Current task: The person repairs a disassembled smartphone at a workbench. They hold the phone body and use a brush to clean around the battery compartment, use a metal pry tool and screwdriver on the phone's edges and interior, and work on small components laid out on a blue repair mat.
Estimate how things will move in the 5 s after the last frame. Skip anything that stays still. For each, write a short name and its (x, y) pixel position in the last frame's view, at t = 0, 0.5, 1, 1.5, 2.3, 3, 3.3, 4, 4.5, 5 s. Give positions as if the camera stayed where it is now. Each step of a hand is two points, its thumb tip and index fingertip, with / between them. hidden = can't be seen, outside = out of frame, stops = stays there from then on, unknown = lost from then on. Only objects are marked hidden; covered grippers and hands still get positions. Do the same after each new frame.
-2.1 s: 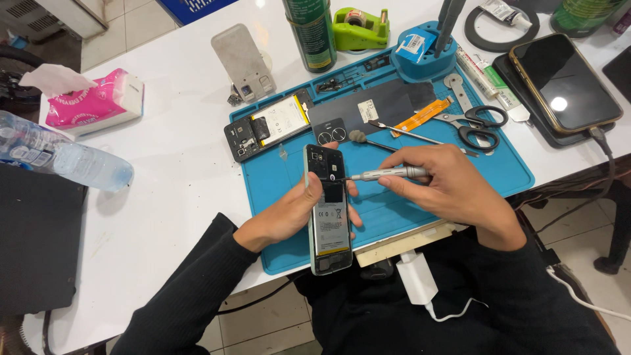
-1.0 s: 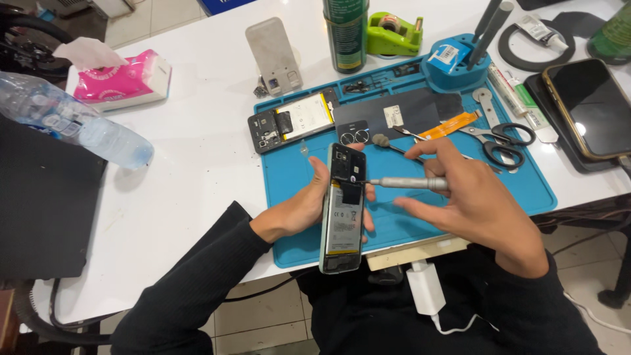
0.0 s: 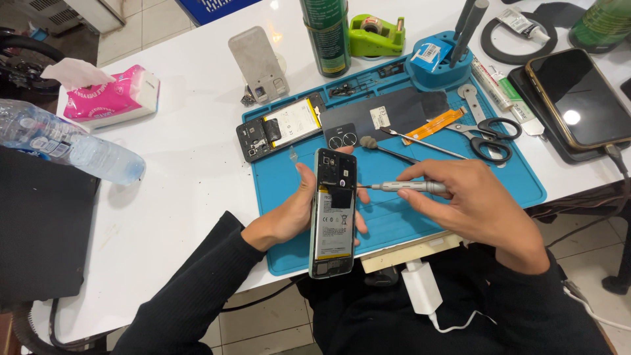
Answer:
silver precision screwdriver: (402, 186) (398, 186) (412, 172) (409, 167) (400, 164) (399, 165) (398, 166) (397, 165) stops
left hand: (297, 163)/(351, 147) (297, 162)/(350, 148) (296, 162)/(351, 149) (302, 160)/(357, 153) (298, 158)/(351, 153) (298, 159)/(354, 154) (299, 160)/(354, 156) stops
right hand: (402, 197)/(399, 179) (394, 201)/(399, 176) (409, 181)/(411, 170) (401, 173)/(408, 169) (402, 183)/(404, 140) (394, 173)/(395, 162) (388, 169)/(394, 163) (389, 184)/(399, 144) (395, 179)/(393, 149) (384, 177)/(385, 162)

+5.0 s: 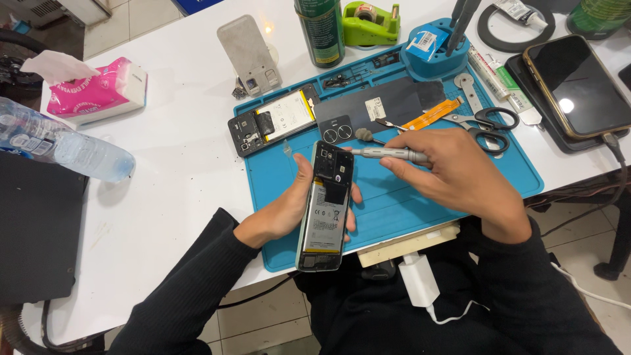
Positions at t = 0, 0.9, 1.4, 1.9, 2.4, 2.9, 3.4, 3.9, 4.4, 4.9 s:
silver precision screwdriver: (394, 154) (394, 152) (400, 153) (393, 150) (394, 150) (385, 141) (384, 145) (383, 144) (387, 146) (395, 158)
left hand: (297, 154)/(353, 150) (301, 155)/(351, 204) (311, 154)/(358, 186) (299, 153)/(354, 179) (300, 150)/(357, 178) (298, 148)/(357, 155) (303, 152)/(356, 152) (300, 153)/(353, 171) (300, 154)/(354, 185) (301, 148)/(362, 154)
right hand: (385, 166)/(386, 151) (382, 168)/(387, 146) (383, 169)/(379, 141) (391, 166)/(392, 120) (390, 162)/(390, 142) (379, 151)/(382, 137) (387, 158)/(385, 132) (379, 156)/(390, 115) (384, 159)/(383, 138) (391, 165)/(391, 153)

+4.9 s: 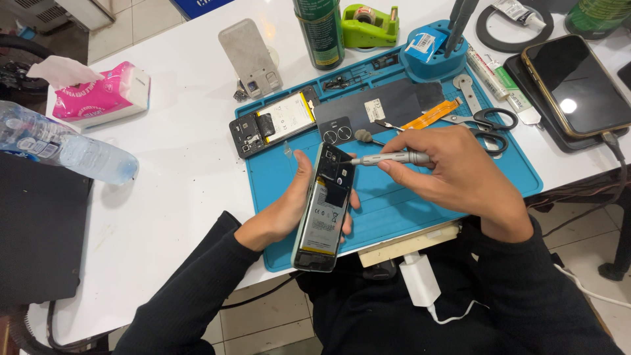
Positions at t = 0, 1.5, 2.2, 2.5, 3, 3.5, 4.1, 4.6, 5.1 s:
silver precision screwdriver: (388, 159) (388, 155) (384, 168) (374, 169) (369, 171) (368, 173) (374, 170) (377, 171) (377, 157)
right hand: (385, 167)/(384, 154) (388, 173)/(392, 121) (386, 179)/(383, 162) (372, 179)/(370, 160) (364, 179)/(371, 169) (361, 180)/(370, 170) (372, 190)/(389, 137) (377, 183)/(377, 160) (373, 168)/(374, 149)

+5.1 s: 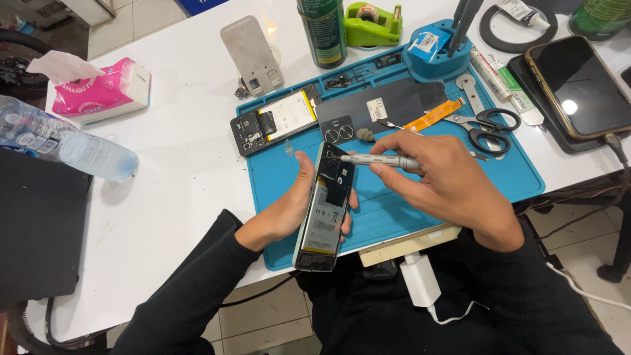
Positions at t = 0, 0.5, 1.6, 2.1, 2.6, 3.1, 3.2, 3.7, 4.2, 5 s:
opened smartphone body with exposed battery and pale green frame: (324, 207) (325, 205) (317, 192) (279, 157) (246, 142) (251, 139) (238, 136) (213, 139) (233, 138) (260, 152)
silver precision screwdriver: (378, 160) (373, 157) (384, 152) (375, 148) (376, 151) (345, 183) (340, 181) (323, 177) (252, 227) (343, 165)
left hand: (300, 152)/(356, 155) (298, 153)/(345, 204) (279, 141)/(340, 136) (225, 120)/(280, 87) (184, 119)/(253, 82) (194, 116)/(261, 82) (175, 118)/(243, 77) (147, 129)/(216, 82) (168, 118)/(240, 82) (213, 109)/(274, 98)
right hand: (374, 171)/(375, 152) (375, 172)/(376, 137) (386, 156)/(387, 151) (384, 150)/(394, 144) (384, 155)/(394, 143) (361, 184)/(346, 169) (356, 183)/(346, 174) (333, 183)/(341, 178) (262, 230)/(270, 218) (375, 170)/(373, 149)

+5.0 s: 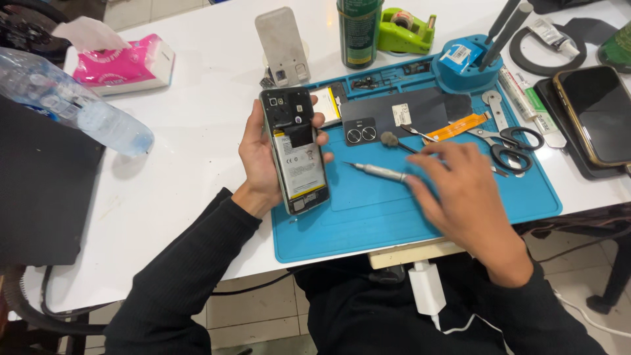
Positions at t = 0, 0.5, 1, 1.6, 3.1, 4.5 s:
opened smartphone body with exposed battery and pale green frame: (295, 150) (321, 156) (322, 158) (325, 188) (297, 160) (324, 162)
silver precision screwdriver: (386, 174) (400, 137) stops
black-handled cleaning brush: (409, 149) (428, 140) (397, 173) (416, 153) (433, 153) (428, 156)
left hand: (254, 100)/(316, 95) (316, 122)/(323, 117) (325, 123)/(325, 115) (355, 150)/(331, 119) (278, 120)/(364, 112) (349, 163)/(340, 94)
right hand: (412, 182)/(413, 160) (434, 154)/(433, 144) (405, 176)/(409, 172) (422, 157)/(426, 154) (437, 154)/(440, 156) (432, 161)/(437, 156)

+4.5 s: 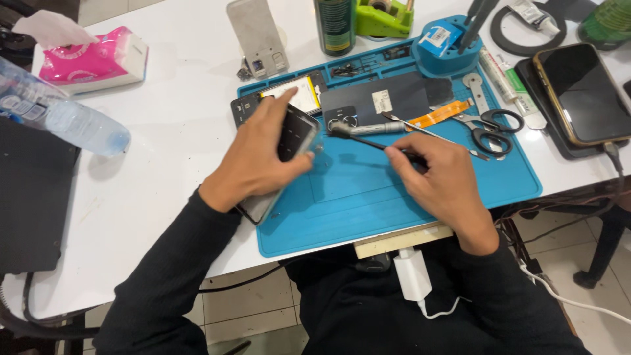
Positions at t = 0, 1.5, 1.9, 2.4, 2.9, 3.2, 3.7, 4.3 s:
opened smartphone body with exposed battery and pale green frame: (281, 158) (301, 164) (305, 160) (307, 161) (306, 163) (304, 161) (310, 156) (312, 151)
thin metal pry tool: (431, 134) (425, 73) (395, 76) (420, 68) (415, 67) (412, 75) (422, 54) (472, 40)
left hand: (306, 158)/(293, 88) (286, 121)/(330, 87) (292, 121)/(335, 90) (295, 123)/(343, 96) (292, 125)/(342, 97) (288, 122)/(337, 92) (297, 116)/(339, 86) (272, 96)/(335, 78)
right hand: (388, 152)/(394, 147) (431, 96)/(428, 96) (394, 97)/(398, 80) (394, 95)/(402, 87) (391, 96)/(398, 86) (388, 97)/(395, 89) (394, 80)/(402, 74) (450, 52)/(443, 60)

